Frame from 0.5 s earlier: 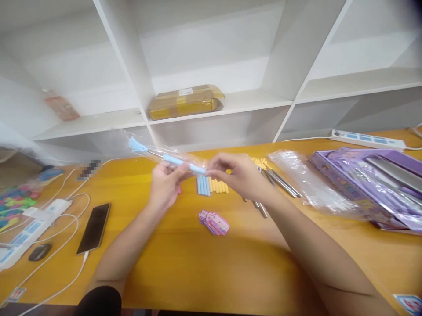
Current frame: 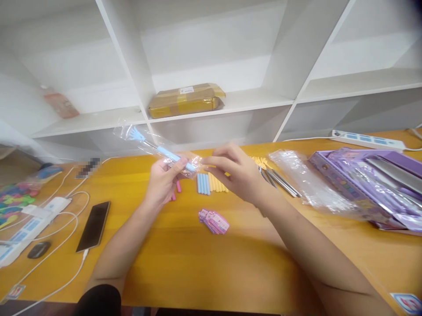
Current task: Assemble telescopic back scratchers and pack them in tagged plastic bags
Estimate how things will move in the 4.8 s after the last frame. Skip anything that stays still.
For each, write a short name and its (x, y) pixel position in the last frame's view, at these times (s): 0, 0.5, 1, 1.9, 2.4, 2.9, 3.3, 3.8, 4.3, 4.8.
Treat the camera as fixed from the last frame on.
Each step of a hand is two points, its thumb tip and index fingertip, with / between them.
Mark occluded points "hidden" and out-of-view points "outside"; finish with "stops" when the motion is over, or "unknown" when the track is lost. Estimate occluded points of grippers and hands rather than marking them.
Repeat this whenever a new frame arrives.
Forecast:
blue-handled back scratcher: (162, 150) (175, 152) (176, 149) (173, 152) (177, 154) (179, 156) (181, 157) (183, 156) (189, 156) (191, 159)
clear plastic bag: (157, 147) (172, 147) (170, 143) (162, 140) (169, 145) (169, 145) (172, 146) (175, 144) (185, 147) (188, 150)
left hand: (186, 158)/(185, 161) (196, 166)/(192, 167) (207, 180)/(203, 171) (208, 179)/(201, 170) (206, 184)/(204, 175) (209, 188)/(205, 176) (208, 189)/(204, 187) (204, 189)/(204, 203) (200, 191)/(197, 206) (196, 195)/(196, 210)
right hand: (211, 167)/(201, 164) (209, 175)/(207, 178) (204, 171)/(203, 171) (202, 171)/(206, 165) (200, 177)/(209, 185) (200, 180)/(205, 190) (201, 178)/(210, 189) (205, 176)/(209, 192) (205, 182)/(212, 197) (208, 187)/(217, 199)

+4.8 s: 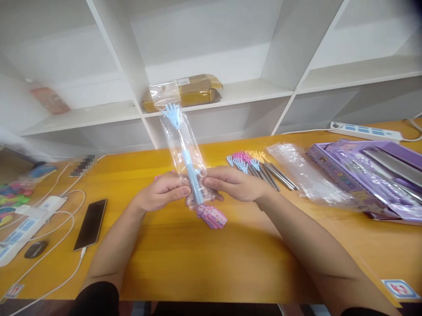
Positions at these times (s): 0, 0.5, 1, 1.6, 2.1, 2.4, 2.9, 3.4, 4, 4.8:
blue-handled back scratcher: (186, 154) (193, 160) (182, 169) (184, 202) (186, 204) (186, 205) (187, 204) (189, 205) (186, 211) (187, 214)
clear plastic bag: (182, 145) (189, 147) (178, 161) (183, 197) (184, 199) (185, 198) (185, 198) (186, 199) (185, 204) (186, 207)
pink paper tag: (216, 218) (216, 218) (216, 218) (216, 218) (219, 217) (219, 215) (222, 211) (209, 192) (193, 161) (177, 175)
left hand: (191, 191)/(191, 207) (193, 195)/(194, 207) (178, 161)/(178, 168) (180, 159)/(179, 157) (181, 161)/(179, 163) (180, 158)/(177, 156) (179, 157)/(177, 156) (179, 156)/(178, 158) (179, 157)/(182, 156) (180, 162)/(189, 155)
right hand: (203, 183)/(213, 195) (199, 187)/(203, 193) (191, 186)/(198, 186) (194, 221)/(196, 219) (214, 226)/(226, 209) (215, 224)/(225, 207) (219, 217)/(224, 210) (208, 191)/(212, 192) (204, 164)/(207, 156) (201, 173)/(182, 172)

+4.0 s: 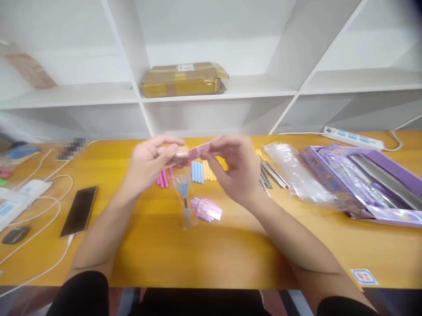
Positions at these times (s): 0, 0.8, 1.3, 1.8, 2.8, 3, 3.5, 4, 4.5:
blue-handled back scratcher: (185, 203) (187, 206) (189, 210) (190, 212) (190, 205) (191, 202) (193, 205) stops
clear plastic bag: (184, 195) (186, 198) (189, 203) (189, 205) (189, 200) (190, 198) (192, 202) stops
pink paper tag: (200, 150) (182, 164) (183, 169) (181, 171) (181, 165) (182, 164) (186, 167) (188, 168) (190, 170)
left hand: (182, 145)/(183, 145) (182, 151)/(192, 145) (185, 152)/(195, 149) (186, 150)/(196, 146) (178, 140)/(186, 141) (177, 140)/(183, 138) (179, 143)/(187, 143) (188, 156)/(186, 157) (191, 163)/(186, 163)
right hand: (208, 155)/(213, 147) (205, 164)/(186, 162) (197, 171)/(182, 169) (197, 171)/(181, 169) (193, 170)/(201, 165) (184, 182)/(189, 175) (183, 171)/(190, 183) stops

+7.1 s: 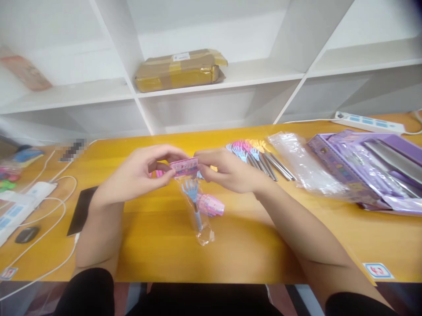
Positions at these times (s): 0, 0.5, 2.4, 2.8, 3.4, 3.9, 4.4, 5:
blue-handled back scratcher: (196, 207) (194, 205) (366, 159) (366, 161) (366, 163) (366, 163) (366, 163) hidden
clear plastic bag: (195, 204) (194, 203) (364, 155) (368, 157) (381, 161) stops
pink paper tag: (185, 167) (182, 163) (354, 132) (349, 131) (338, 130) stops
light blue handle sleeve: hidden hidden (194, 165) (194, 165) (194, 165) (193, 163) (191, 159) (166, 138)
telescopic metal rod with blue claw: hidden hidden hidden hidden hidden hidden (263, 161) (263, 115)
left hand: (178, 174)/(189, 161) (181, 170)/(186, 159) (176, 152)/(178, 145) (176, 152)/(178, 146) (193, 166)/(191, 161) (190, 170)/(190, 163) (190, 160)/(188, 165) (167, 142)/(170, 146)
right hand: (197, 167)/(208, 177) (192, 201)/(199, 197) (351, 155)/(361, 156) unknown

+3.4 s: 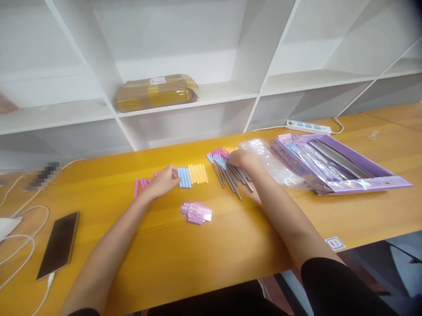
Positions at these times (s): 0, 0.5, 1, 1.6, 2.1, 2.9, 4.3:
light blue handle sleeve: (179, 177) (179, 176) (177, 173) (152, 158) (160, 167) (147, 167) (141, 175)
telescopic metal rod with blue claw: hidden hidden (240, 167) (229, 131) (215, 140) (205, 144) (190, 158)
left hand: (179, 178)/(177, 174) (177, 183)/(177, 175) (176, 173)/(175, 178) (152, 159)/(155, 162) (161, 170)/(163, 175) (153, 169)/(155, 171) (145, 177)/(150, 173)
right hand: (228, 165)/(231, 161) (231, 169)/(236, 170) (232, 165)/(237, 163) (244, 115)/(237, 123) (243, 117)/(226, 128) (234, 127)/(222, 132) (216, 148)/(226, 144)

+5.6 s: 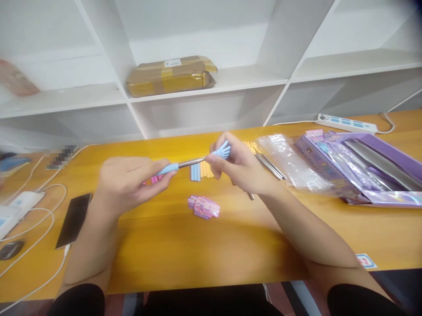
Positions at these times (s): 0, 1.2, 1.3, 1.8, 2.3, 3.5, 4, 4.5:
light blue handle sleeve: (164, 170) (162, 162) (162, 163) (162, 159) hidden (83, 131) (71, 131) (62, 134)
telescopic metal rod with blue claw: (191, 162) (187, 159) (186, 159) (187, 158) (188, 130) (209, 109) (207, 108) (214, 105)
left hand: (166, 173)/(167, 169) (171, 168)/(161, 173) (170, 169)/(164, 171) (168, 165)/(179, 160) (126, 141)/(142, 138) (87, 136)/(89, 133) (76, 139)/(79, 130) (63, 140)/(74, 125)
right hand: (203, 156)/(220, 156) (206, 155)/(203, 150) (206, 159)/(199, 150) (204, 154)/(203, 158) (247, 124)/(239, 127) (321, 94)/(317, 93) (331, 87)/(323, 88) (359, 85)/(347, 76)

